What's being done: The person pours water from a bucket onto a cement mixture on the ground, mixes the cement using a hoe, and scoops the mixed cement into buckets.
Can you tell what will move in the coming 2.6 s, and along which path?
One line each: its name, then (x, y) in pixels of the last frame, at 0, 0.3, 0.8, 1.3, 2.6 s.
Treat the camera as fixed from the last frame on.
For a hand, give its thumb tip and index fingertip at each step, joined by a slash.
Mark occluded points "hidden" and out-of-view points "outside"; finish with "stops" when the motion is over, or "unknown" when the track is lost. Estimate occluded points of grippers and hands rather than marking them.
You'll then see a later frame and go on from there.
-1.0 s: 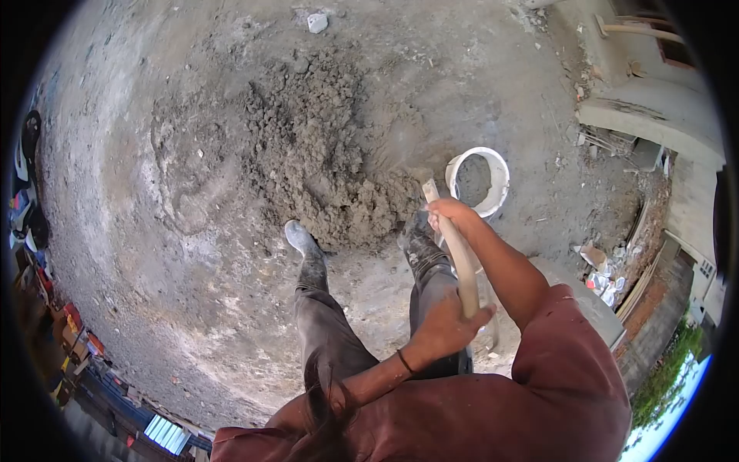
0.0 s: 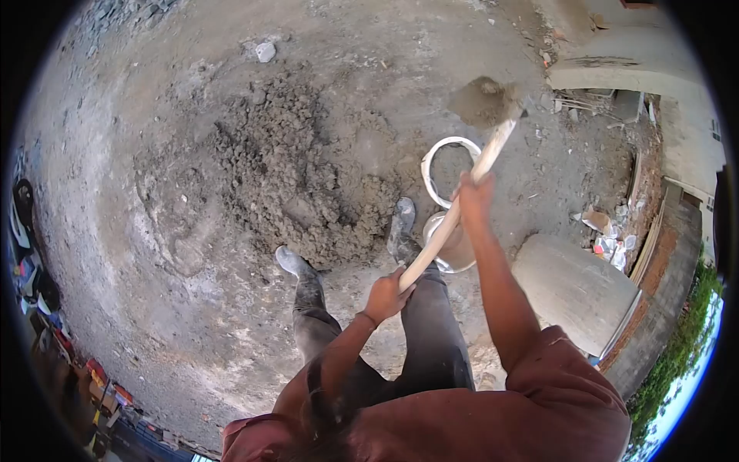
hoe with wooden handle: (471, 187) (362, 178) (393, 227) (485, 262) (367, 197)
left hand: (411, 285)/(403, 275) (352, 250)/(341, 245) (428, 295)/(403, 295) (380, 348)/(372, 337) (364, 238)/(341, 244)
right hand: (460, 174)/(470, 172) (362, 156)/(365, 158) (380, 207)/(384, 209) (480, 244)/(485, 242) (476, 212)/(485, 210)

